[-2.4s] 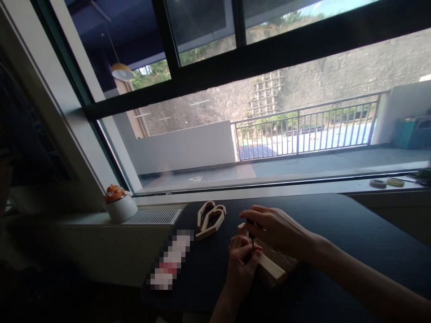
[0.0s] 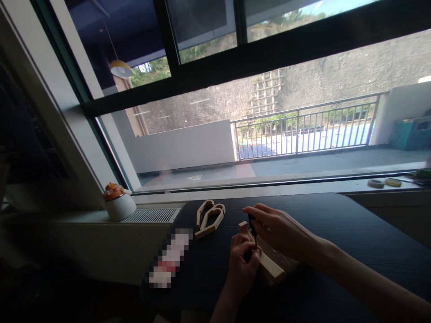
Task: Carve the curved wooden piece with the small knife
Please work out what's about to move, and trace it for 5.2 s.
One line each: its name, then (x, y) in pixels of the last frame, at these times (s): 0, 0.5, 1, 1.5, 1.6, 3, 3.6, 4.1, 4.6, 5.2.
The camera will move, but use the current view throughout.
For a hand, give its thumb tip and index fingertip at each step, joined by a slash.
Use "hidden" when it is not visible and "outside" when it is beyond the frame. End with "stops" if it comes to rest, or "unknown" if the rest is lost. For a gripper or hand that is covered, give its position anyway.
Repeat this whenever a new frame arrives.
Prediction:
right hand: (253, 220)/(241, 213) (254, 222)/(243, 218) (253, 224)/(242, 220) (254, 223)/(245, 219) (254, 222)/(247, 218) (254, 222)/(249, 222) (255, 225)/(246, 220) (253, 225)/(244, 219) (250, 227)/(239, 218) (252, 218)/(248, 216)

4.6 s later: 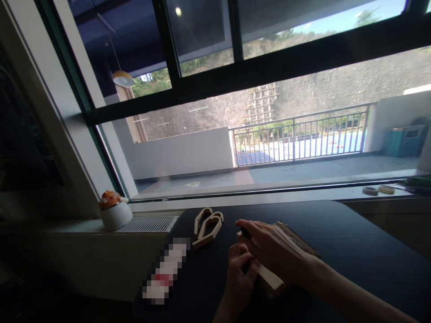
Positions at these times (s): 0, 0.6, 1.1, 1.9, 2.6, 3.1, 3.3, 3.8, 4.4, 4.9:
small dark-handled tool: (245, 235) (253, 239) (254, 240) (255, 240) (252, 239) (256, 241) (258, 243) (253, 243) (254, 248) (256, 250)
right hand: (247, 236)/(236, 227) (249, 227)/(245, 225) (250, 229)/(251, 230) (253, 228)/(245, 225) (253, 229)/(246, 226) (249, 225)/(256, 232) (251, 225)/(259, 233) (245, 226)/(251, 231) (246, 229)/(252, 235) (249, 229)/(254, 235)

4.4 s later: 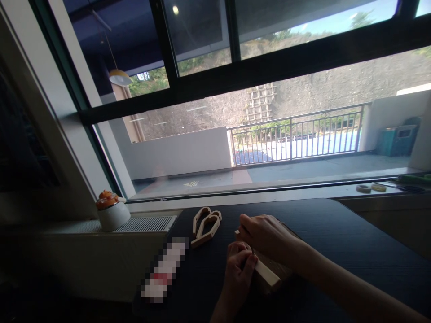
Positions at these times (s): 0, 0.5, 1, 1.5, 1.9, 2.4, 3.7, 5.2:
right hand: (243, 226)/(249, 232) (246, 227)/(251, 232) (247, 226)/(252, 231) (247, 224)/(251, 230) (250, 227)/(250, 228) (252, 229)/(249, 232) (246, 230)/(252, 229) (252, 233)/(255, 235)

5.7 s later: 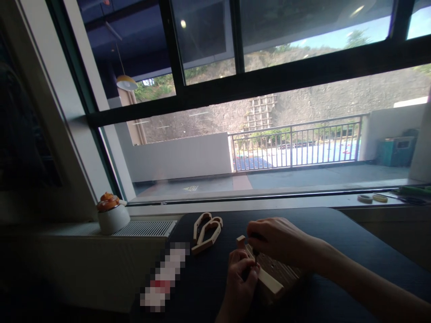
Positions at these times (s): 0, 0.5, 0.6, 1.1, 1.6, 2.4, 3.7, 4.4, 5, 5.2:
right hand: (251, 238)/(257, 243) (248, 230)/(257, 235) (249, 233)/(255, 237) (250, 233)/(257, 240) (248, 237)/(255, 238) (249, 235)/(248, 236) (252, 235)/(242, 232) stops

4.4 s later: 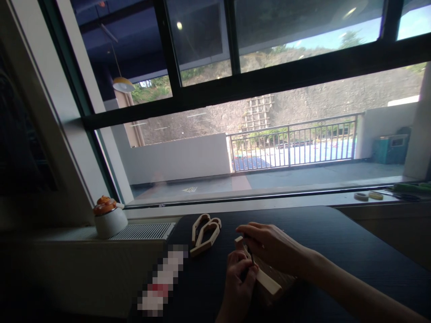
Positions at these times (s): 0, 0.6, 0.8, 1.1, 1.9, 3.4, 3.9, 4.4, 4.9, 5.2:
right hand: (247, 238)/(236, 234) (246, 236)/(240, 235) (248, 240)/(237, 234) (250, 237)/(240, 229) (250, 235)/(239, 231) (245, 237)/(240, 236) (247, 231)/(239, 231) (246, 233)/(243, 233) (250, 236)/(245, 233) (247, 236)/(239, 232)

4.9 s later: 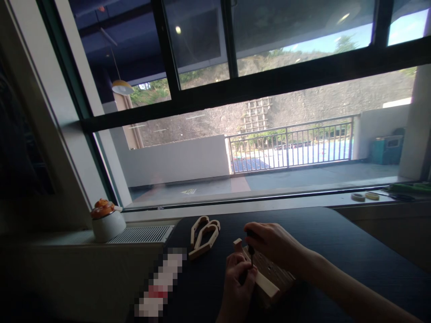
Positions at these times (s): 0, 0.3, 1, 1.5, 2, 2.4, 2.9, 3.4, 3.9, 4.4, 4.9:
small dark-handled tool: (251, 248) (248, 250) (247, 251) (247, 252) (246, 249) (248, 250) (247, 248) (244, 245) stops
right hand: (249, 238)/(244, 235) (246, 238)/(237, 234) (245, 239)/(234, 236) (245, 240)/(235, 234) (245, 237)/(241, 238) (245, 237)/(238, 230) (245, 239)/(236, 229) (241, 244)/(228, 237) (241, 240)/(232, 237) (240, 239)/(240, 237) (244, 242)/(232, 233)

